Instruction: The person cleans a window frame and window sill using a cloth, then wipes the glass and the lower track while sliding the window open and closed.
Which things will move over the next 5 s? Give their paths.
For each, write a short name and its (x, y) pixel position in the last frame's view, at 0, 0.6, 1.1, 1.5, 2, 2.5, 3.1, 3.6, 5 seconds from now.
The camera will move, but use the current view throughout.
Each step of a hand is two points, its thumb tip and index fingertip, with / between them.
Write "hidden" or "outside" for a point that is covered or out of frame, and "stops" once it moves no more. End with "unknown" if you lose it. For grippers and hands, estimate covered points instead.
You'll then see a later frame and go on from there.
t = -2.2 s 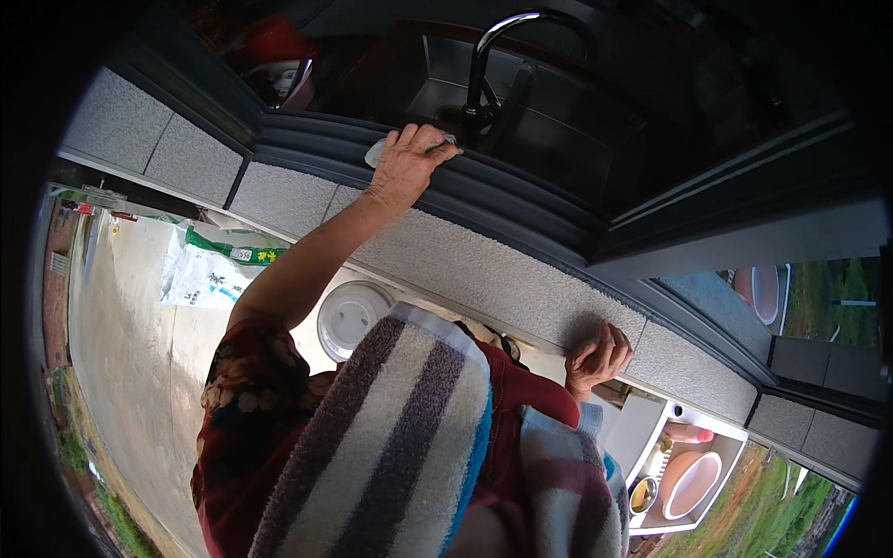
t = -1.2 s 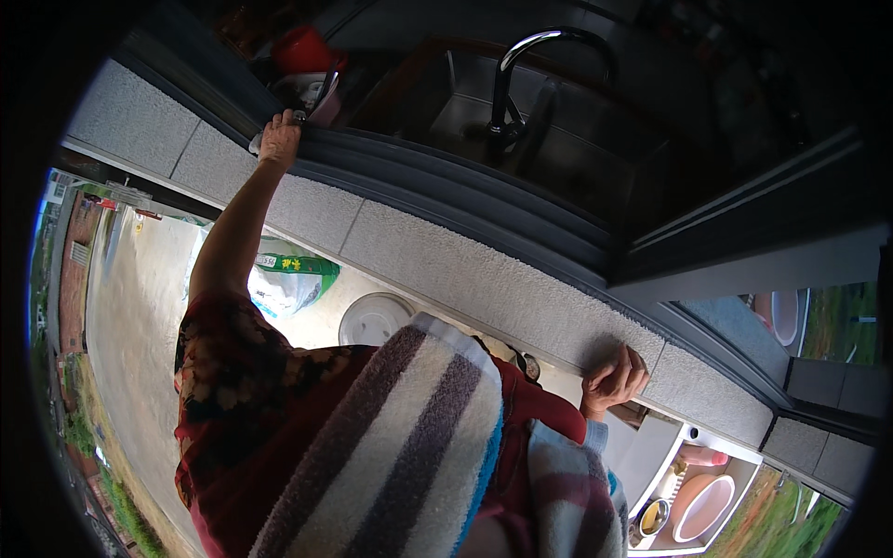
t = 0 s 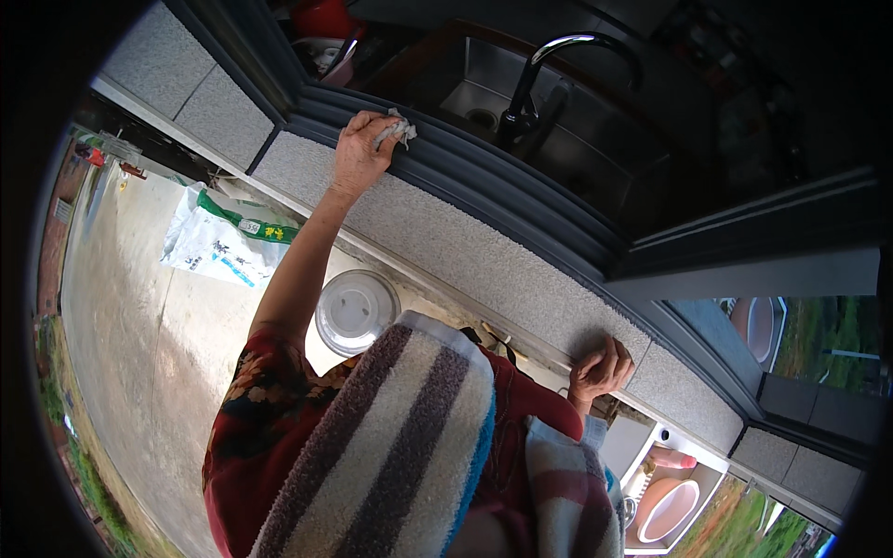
light grey cleaning cloth: (392, 133) (320, 108) (320, 102) (314, 126) (345, 112) (424, 182) (506, 226) (523, 225) (355, 127)
left hand: (393, 133)/(396, 119) (320, 109)/(324, 96) (313, 111)/(317, 90) (357, 115)/(359, 111) (348, 114)/(354, 106) (501, 176)/(509, 165) (587, 231)/(591, 229) (565, 202)/(571, 194) (348, 97)/(353, 92)
right hand: (605, 352)/(610, 336) (605, 350)/(609, 335) (604, 350)/(608, 335) (602, 347)/(605, 331) (600, 345)/(604, 330) (589, 341)/(596, 325) (584, 329)/(595, 316) (591, 333)/(602, 321) (601, 339)/(609, 326)

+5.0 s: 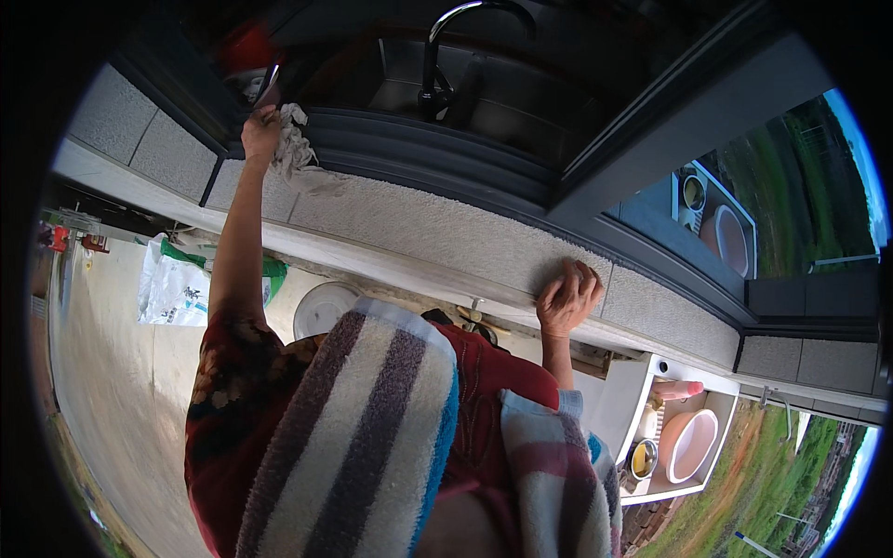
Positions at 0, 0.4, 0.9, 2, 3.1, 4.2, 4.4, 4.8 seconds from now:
light grey cleaning cloth: (292, 142) (467, 201) (440, 204) (418, 193) (306, 175) (274, 174) stops
left hand: (280, 116)/(284, 111) (486, 188)/(488, 175) (524, 206)/(537, 197) (412, 173)/(433, 158) (271, 155)/(283, 132) (248, 147)/(247, 135) stops

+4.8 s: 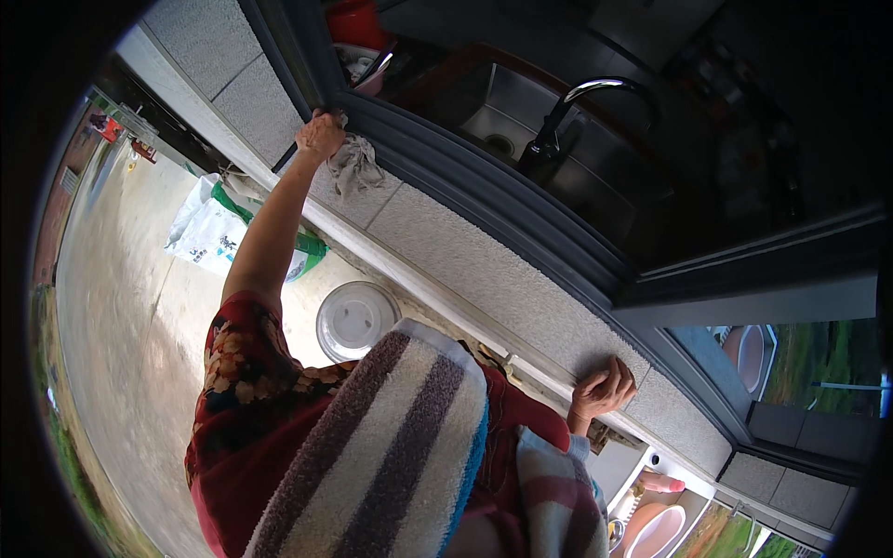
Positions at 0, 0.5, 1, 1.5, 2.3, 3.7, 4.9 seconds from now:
light grey cleaning cloth: (354, 166) (364, 175) (359, 169) (349, 143) (339, 155) (412, 169) (501, 245)
left hand: (337, 124)/(338, 116) (369, 143)/(381, 133) (349, 161)/(351, 144) (347, 130)/(349, 125) (327, 126)/(325, 119) (457, 196)/(466, 185) (575, 278)/(584, 279)

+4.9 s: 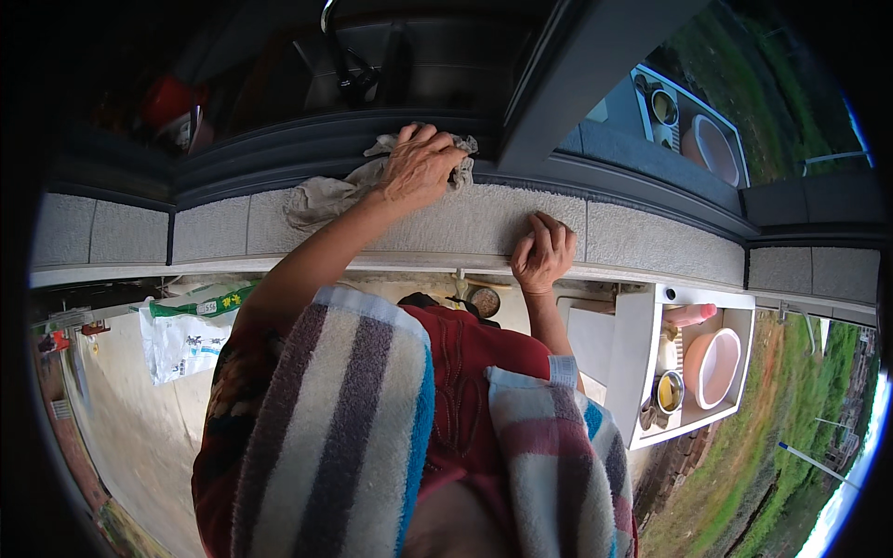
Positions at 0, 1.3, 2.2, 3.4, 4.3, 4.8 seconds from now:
light grey cleaning cloth: (363, 181) (380, 190) (314, 182) (398, 173) (324, 172) (361, 203)
left hand: (450, 162)/(461, 157) (469, 165)/(479, 155) (302, 175)/(309, 153) (488, 147)/(486, 145) (291, 152)/(285, 150) (334, 218)/(341, 206)

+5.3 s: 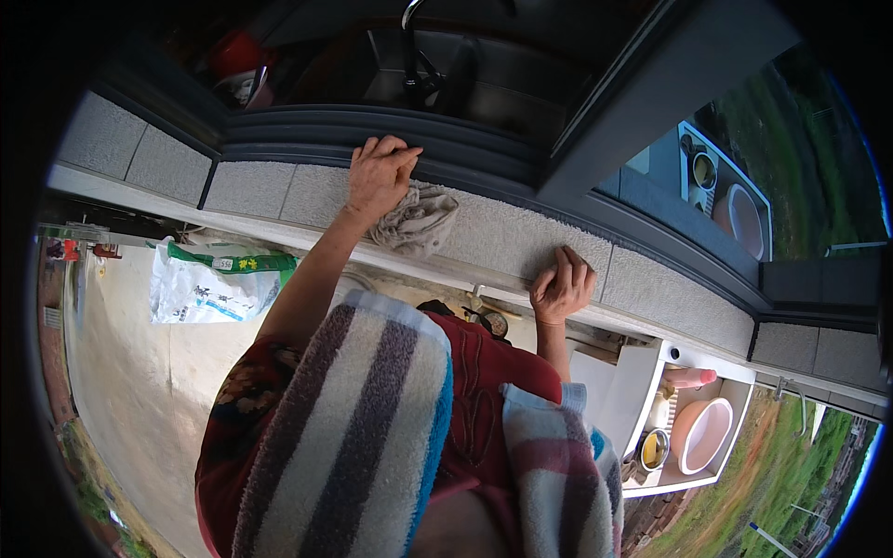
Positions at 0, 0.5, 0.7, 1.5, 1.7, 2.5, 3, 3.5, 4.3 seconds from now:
light grey cleaning cloth: (416, 220) (416, 220) (416, 220) (434, 204) (504, 169) (254, 158) (494, 177) (501, 188) (426, 165)
left hand: (411, 161)/(420, 152) (408, 166)/(417, 154) (407, 164)/(417, 150) (435, 220)/(441, 203) (500, 185)/(499, 172) (255, 168)/(255, 161) (519, 208)/(527, 200) (509, 208)/(524, 198) (421, 183)/(438, 176)

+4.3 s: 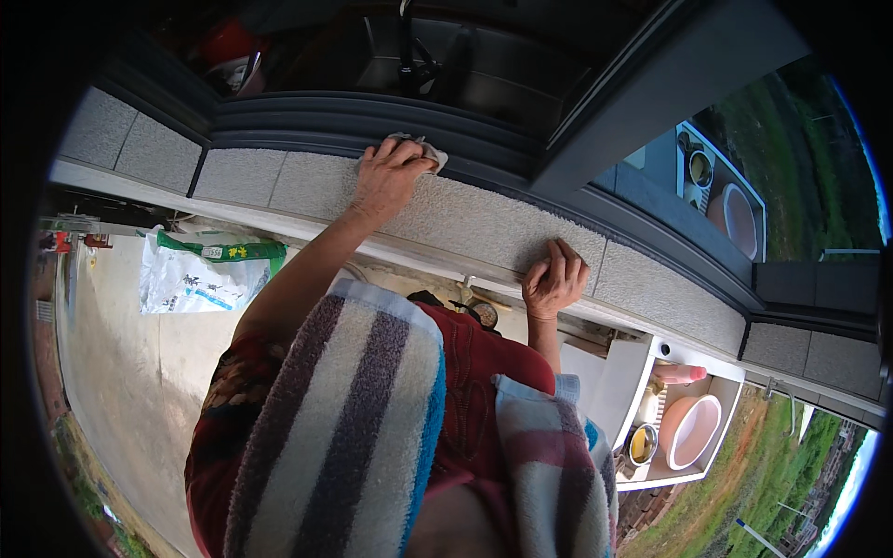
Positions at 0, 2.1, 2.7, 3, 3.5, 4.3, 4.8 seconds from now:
light grey cleaning cloth: (419, 152) (221, 139) (242, 142) (217, 143) (207, 169) (220, 149) (219, 155)
left hand: (413, 171)/(430, 164) (225, 148)/(226, 141) (245, 155)/(247, 139) (224, 148)/(220, 144) (194, 167)/(197, 167) (218, 155)/(203, 145) (215, 165)/(210, 150)

